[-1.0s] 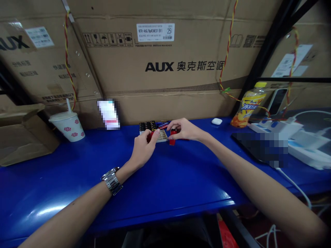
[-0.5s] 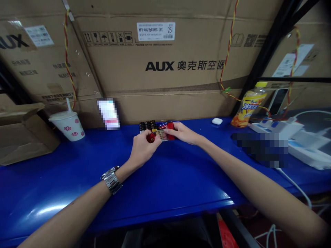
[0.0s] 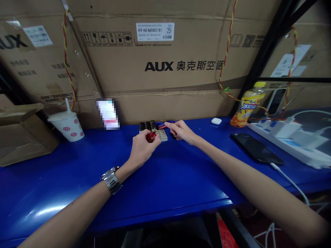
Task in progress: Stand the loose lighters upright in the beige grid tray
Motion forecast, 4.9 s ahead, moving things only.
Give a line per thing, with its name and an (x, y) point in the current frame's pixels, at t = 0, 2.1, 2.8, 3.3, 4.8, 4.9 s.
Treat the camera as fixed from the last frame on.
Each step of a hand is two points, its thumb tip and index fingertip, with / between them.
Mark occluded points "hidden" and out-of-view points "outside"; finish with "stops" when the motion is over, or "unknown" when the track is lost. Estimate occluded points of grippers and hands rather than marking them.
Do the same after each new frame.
red lighter: (174, 134) (160, 128) stops
red lighter: hidden hidden (156, 133) (163, 129) (174, 132) (172, 126)
left hand: (159, 135)/(152, 141) (157, 137)/(152, 138) (158, 138)/(156, 137) (155, 136)/(150, 129) (156, 138)/(155, 133) (157, 138)/(155, 134)
right hand: (164, 123)/(175, 132) (162, 125)/(160, 127) (156, 128)/(160, 134) (166, 122)/(170, 128) (177, 134)/(176, 133) (176, 130)/(175, 129)

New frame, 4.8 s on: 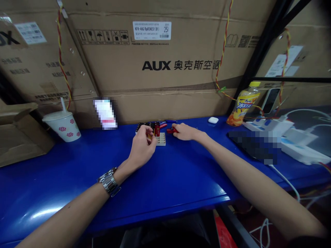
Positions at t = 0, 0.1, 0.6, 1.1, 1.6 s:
bunch of red lighters: (149, 136) (150, 136) (148, 132) (149, 129) (146, 128)
red lighter: (172, 131) (170, 125) (163, 128) (172, 127) (173, 121)
left hand: (154, 137)/(152, 132) (155, 137)/(153, 133) (154, 130)/(152, 130) (153, 129)/(151, 128) (152, 126)/(151, 127)
right hand: (175, 133)/(174, 132) (174, 129)/(172, 128) (162, 135)/(157, 129) (167, 117)/(167, 115) (167, 117)/(164, 125)

